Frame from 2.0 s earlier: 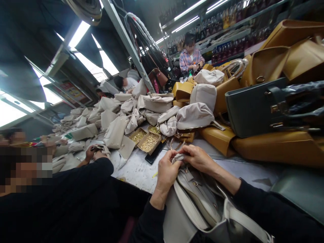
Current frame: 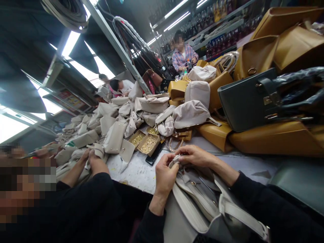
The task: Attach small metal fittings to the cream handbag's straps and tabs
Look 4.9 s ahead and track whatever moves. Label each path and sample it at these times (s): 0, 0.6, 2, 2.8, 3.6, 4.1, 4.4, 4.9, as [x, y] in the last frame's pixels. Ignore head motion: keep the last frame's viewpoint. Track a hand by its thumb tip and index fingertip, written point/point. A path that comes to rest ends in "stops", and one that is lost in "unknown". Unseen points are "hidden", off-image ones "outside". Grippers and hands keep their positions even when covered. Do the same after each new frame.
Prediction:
cream handbag: [197, 205] [195, 206] [182, 203] [173, 194] [162, 180] [121, 202] [137, 198] [145, 208]
left hand: [177, 163]/[177, 158] [176, 164]/[177, 158] [169, 181]/[169, 176] [168, 167]/[168, 163] [158, 183]/[155, 181] [114, 207]/[108, 208] [134, 195]/[128, 195] [142, 206]/[137, 201]
right hand: [178, 160]/[174, 158] [177, 160]/[174, 158] [182, 183]/[168, 180] [171, 167]/[164, 165] [151, 148]/[151, 148] [149, 152]/[150, 150] [147, 148]/[148, 149] [142, 162]/[143, 158]

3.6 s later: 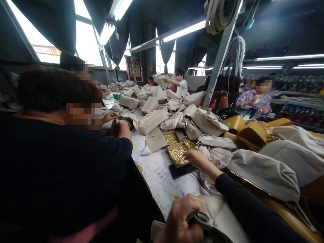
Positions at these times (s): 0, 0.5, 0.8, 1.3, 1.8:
cream handbag: [215, 226] [175, 212] [188, 223] outside outside
left hand: [202, 219]/[205, 216] [162, 207]/[158, 203] [182, 212]/[177, 206] outside/[199, 236] outside
right hand: [184, 158]/[184, 159] [176, 159]/[178, 157] [180, 155]/[180, 156] [217, 188]/[212, 180] outside

